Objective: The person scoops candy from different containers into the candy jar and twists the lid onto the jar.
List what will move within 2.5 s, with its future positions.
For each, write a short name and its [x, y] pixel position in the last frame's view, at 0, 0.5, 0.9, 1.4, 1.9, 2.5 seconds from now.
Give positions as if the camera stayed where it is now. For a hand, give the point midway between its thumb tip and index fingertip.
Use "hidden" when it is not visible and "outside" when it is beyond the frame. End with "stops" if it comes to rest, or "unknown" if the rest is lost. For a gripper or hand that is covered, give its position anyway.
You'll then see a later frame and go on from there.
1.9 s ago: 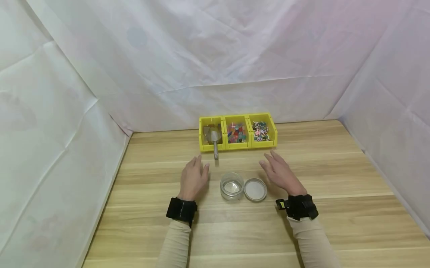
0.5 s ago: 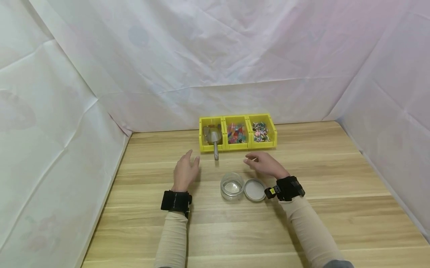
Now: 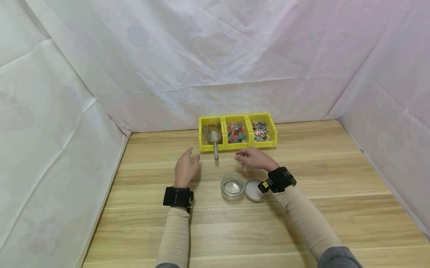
left hand: [195, 151] [197, 147] [197, 145] [196, 143] [195, 143] [199, 142]
right hand: [235, 157] [226, 157] [221, 156] [217, 157] [214, 155] [216, 152]

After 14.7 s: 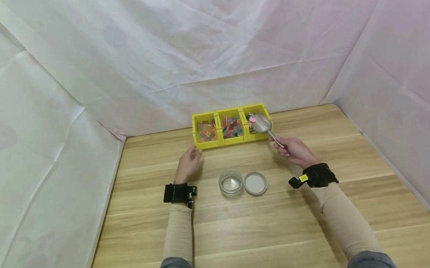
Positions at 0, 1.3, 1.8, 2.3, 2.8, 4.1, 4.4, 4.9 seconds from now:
metal candy scoop: [265, 128] [257, 137] [255, 140] [253, 146] [253, 150] [250, 153] [249, 154] [248, 156]
clear round candy jar: [231, 183] [231, 183] [231, 183] [230, 183] [230, 182] [226, 170] [225, 167] [223, 165]
left hand: [198, 147] [216, 161] [229, 173] [232, 180] [233, 182] [228, 168] [227, 165] [226, 163]
right hand: [274, 139] [268, 149] [266, 152] [265, 158] [266, 162] [265, 166] stops

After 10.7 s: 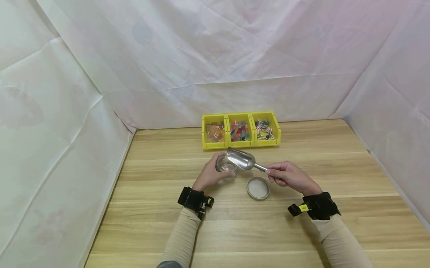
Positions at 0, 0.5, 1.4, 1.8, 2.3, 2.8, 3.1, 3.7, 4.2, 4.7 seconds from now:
metal candy scoop: [249, 162] [248, 162] [249, 159] [250, 158] [250, 155] [253, 151] [253, 149] [253, 144] [252, 142] [249, 139]
left hand: [230, 165] [230, 165] [229, 163] [221, 158] [209, 152] [206, 152] [206, 151] [205, 148] [204, 144] [205, 142]
right hand: [266, 174] [264, 173] [266, 172] [267, 170] [266, 169] [266, 163] [264, 160] [262, 154] [259, 149] [255, 148]

